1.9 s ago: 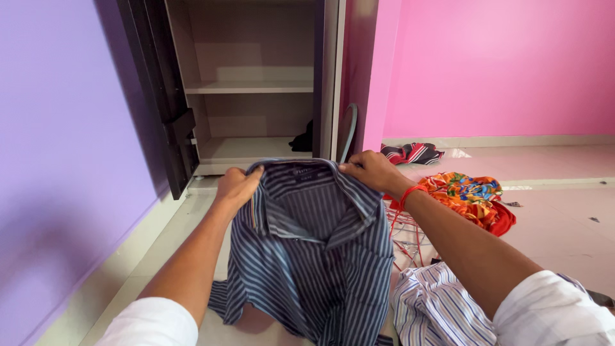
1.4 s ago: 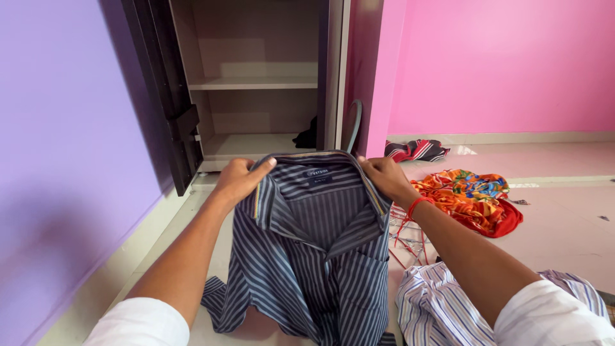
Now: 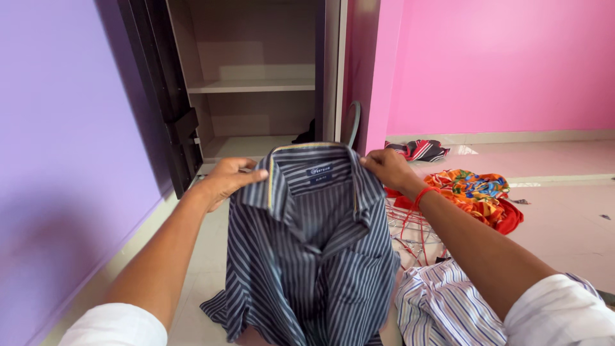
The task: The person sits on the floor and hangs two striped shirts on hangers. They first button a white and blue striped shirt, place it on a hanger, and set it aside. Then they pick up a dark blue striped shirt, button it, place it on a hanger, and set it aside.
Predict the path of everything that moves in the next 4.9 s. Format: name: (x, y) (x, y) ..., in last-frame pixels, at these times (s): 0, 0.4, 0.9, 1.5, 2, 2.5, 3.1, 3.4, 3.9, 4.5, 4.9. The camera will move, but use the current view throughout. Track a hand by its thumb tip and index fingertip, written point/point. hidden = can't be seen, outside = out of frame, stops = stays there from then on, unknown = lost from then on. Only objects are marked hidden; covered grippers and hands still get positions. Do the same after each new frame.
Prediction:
dark blue striped shirt: (309, 255) (309, 254) (307, 263) (305, 285) (305, 286) (305, 302) (307, 300) (306, 298) (306, 288) stops
left hand: (264, 173)/(262, 171) (257, 174)/(250, 186) (267, 197)/(256, 191) (268, 226)/(265, 231) (269, 236)/(261, 233) (303, 289)/(286, 275) (300, 287)/(276, 275) (298, 288)/(276, 276) stops
right hand: (363, 160)/(371, 170) (362, 162)/(368, 170) (362, 170)/(363, 185) (353, 204)/(359, 219) (341, 218)/(342, 222) (328, 276)/(333, 260) (333, 280)/(345, 265) (331, 282)/(343, 265) (370, 262)/(377, 253) (399, 271)/(410, 263) (404, 269)/(404, 262)

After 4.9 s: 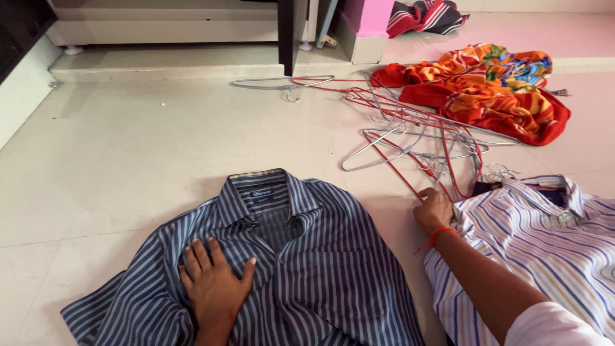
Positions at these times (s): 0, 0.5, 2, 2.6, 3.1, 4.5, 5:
gray wire hanger: (386, 150) (386, 150) (386, 150) (386, 150) (386, 150) (319, 151) (285, 214)
gray wire hanger: (439, 170) (435, 166) (429, 178) (437, 184) stops
right hand: (423, 207)/(422, 194) (408, 205)/(411, 191) (413, 193)/(425, 172) (429, 179)/(428, 177) (399, 181)/(404, 164) (322, 186)/(327, 190) (281, 245)/(301, 214)

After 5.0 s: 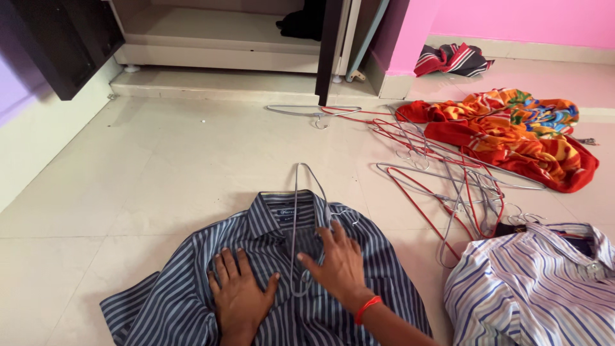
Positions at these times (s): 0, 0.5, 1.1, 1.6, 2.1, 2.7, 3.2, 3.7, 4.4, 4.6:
dark blue striped shirt: (286, 286) (286, 286) (286, 286) (286, 286) (286, 286) (286, 286) (288, 312) (289, 314) (287, 313) (285, 307)
gray wire hanger: (309, 226) (312, 218) (293, 190) (311, 224) (325, 225) (319, 230) (320, 230) (316, 221) (333, 212) (335, 210)
left hand: (275, 272)/(236, 252) (274, 274)/(234, 255) (273, 275)/(233, 253) (280, 280)/(241, 255) (280, 295)/(244, 261) (294, 258)/(250, 252) (270, 257)/(264, 266) (272, 257)/(243, 244) (266, 247)/(256, 261) (245, 240)/(247, 252)
right hand: (300, 257)/(321, 229) (301, 270)/(317, 245) (302, 253)/(305, 238) (313, 275)/(325, 263) (326, 278)/(339, 269) (323, 285)/(335, 276) (325, 288)/(336, 276) (339, 267)/(358, 234) (395, 249)/(386, 213) (402, 244)/(392, 207)

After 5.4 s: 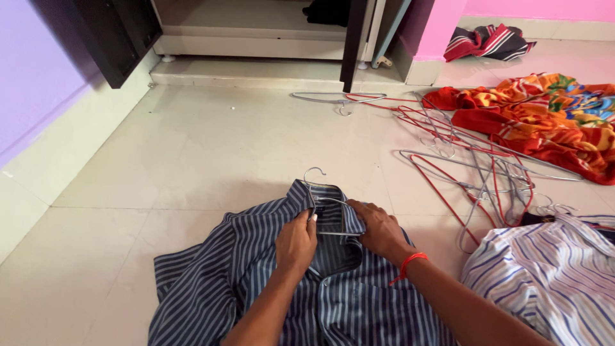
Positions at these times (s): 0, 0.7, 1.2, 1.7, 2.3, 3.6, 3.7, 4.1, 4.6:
dark blue striped shirt: (306, 284) (301, 279) (303, 279) (303, 281) (301, 282) (298, 275) (297, 273) (298, 271) (300, 265)
gray wire hanger: (317, 213) (312, 215) (311, 222) (303, 220) (301, 220) (305, 227) stops
left hand: (313, 217)/(311, 217) (308, 230)/(297, 231) (321, 241)/(317, 237) (303, 234)/(299, 235) (301, 235)/(298, 235) (320, 241)/(297, 240) (316, 240)/(297, 239) (314, 241)/(306, 236) (306, 236)/(292, 219)
right hand: (364, 239)/(348, 202) (346, 234)/(342, 200) (335, 240)/(362, 232) (364, 228)/(365, 235) (367, 228)/(366, 233) (360, 217)/(358, 226) (353, 214)/(358, 226) (334, 229)/(349, 222) (337, 245)/(330, 210)

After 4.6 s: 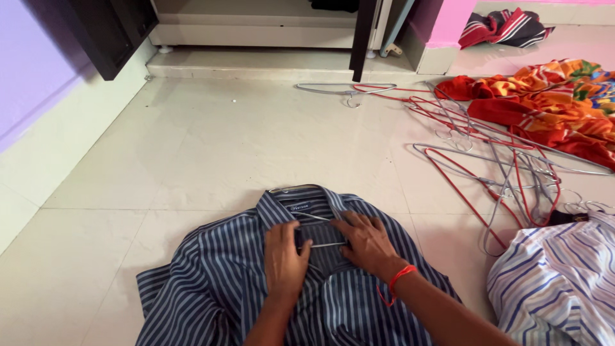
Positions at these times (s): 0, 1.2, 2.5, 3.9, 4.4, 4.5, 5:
gray wire hanger: (309, 229) (325, 228) (328, 231) hidden hidden hidden hidden
left hand: (309, 241)/(295, 223) (310, 232)/(297, 238) (324, 244)/(314, 241) (309, 235)/(308, 235) stops
right hand: (343, 250)/(335, 213) (342, 209)/(364, 192) (339, 249)/(351, 232) (333, 244)/(333, 234) (319, 250)/(332, 237) (318, 247)/(329, 238) (320, 228)/(334, 247)

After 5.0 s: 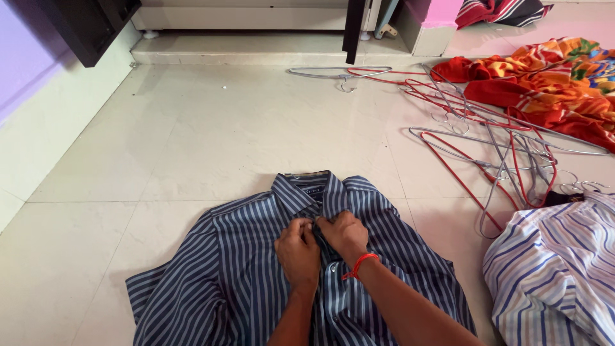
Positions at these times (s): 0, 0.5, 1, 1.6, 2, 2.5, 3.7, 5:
left hand: (308, 225)/(309, 225) (310, 223)/(310, 226) (313, 225)/(310, 228) (315, 224)/(310, 229) (314, 224)/(310, 231) (314, 226)/(310, 230) (302, 215)/(292, 211) (312, 213)/(307, 226)
right hand: (318, 216)/(332, 235) (321, 223)/(323, 229) (322, 229)/(322, 227) (322, 228)/(323, 228) (321, 227)/(323, 227) (326, 224)/(324, 229) (339, 193)/(356, 194) (328, 207)/(335, 212)

